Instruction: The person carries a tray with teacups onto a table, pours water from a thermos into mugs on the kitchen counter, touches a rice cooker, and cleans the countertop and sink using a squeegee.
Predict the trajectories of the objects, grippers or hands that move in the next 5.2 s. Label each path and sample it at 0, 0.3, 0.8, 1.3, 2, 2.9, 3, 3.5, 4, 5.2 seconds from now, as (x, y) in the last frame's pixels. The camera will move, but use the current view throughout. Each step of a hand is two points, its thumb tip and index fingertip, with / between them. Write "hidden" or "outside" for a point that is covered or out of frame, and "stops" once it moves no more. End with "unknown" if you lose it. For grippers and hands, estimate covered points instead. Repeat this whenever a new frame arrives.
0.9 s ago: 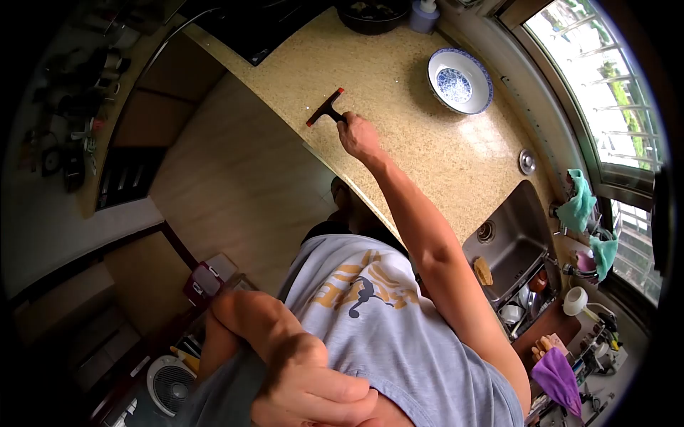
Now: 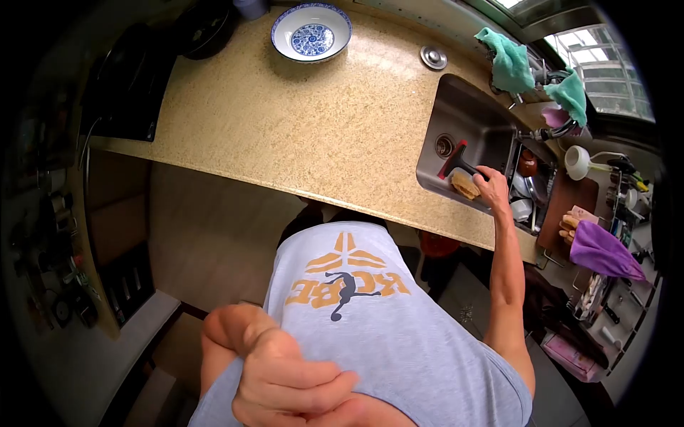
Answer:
black and red squeegee: (454, 160) (425, 174) (407, 126) (427, 87) (386, 57) (386, 57) (386, 57) (386, 57) hidden hidden
left hand: outside/(360, 421) outside/(388, 380) (380, 243)/(385, 226) (372, 229)/(370, 210) (321, 283)/(306, 265) (231, 342)/(222, 334) (222, 352)/(213, 344) (201, 362)/(197, 354) (159, 372)/(157, 369) (157, 402)/(159, 399)
right hand: (478, 176)/(478, 167) (454, 178)/(450, 170) (436, 138)/(433, 132) (450, 106)/(448, 104) (349, 164)/(344, 160) (265, 270)/(264, 263) (254, 278)/(252, 274) (251, 253)/(251, 254) (148, 276)/(152, 274) (146, 328)/(147, 326)

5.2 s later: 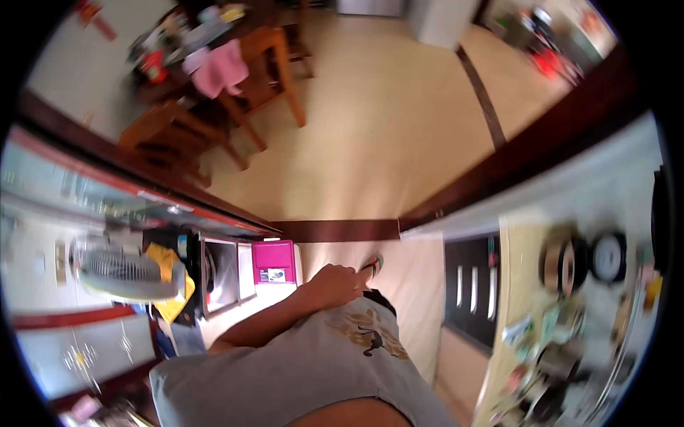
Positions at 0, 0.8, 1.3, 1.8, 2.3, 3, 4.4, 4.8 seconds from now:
left hand: (360, 292)/(362, 277) (330, 148)/(322, 145) (347, 84)/(341, 83) (395, 35)/(391, 35) outside/(377, 2) outside (377, 4)/(371, 5) (380, 12)/(375, 13)
right hand: (392, 344)/(389, 346) (408, 185)/(407, 187) (424, 157)/(422, 161) (442, 97)/(441, 100) (423, 74)/(423, 78) (426, 43)/(426, 46) (406, 35)/(406, 37) (387, 35)/(387, 37)

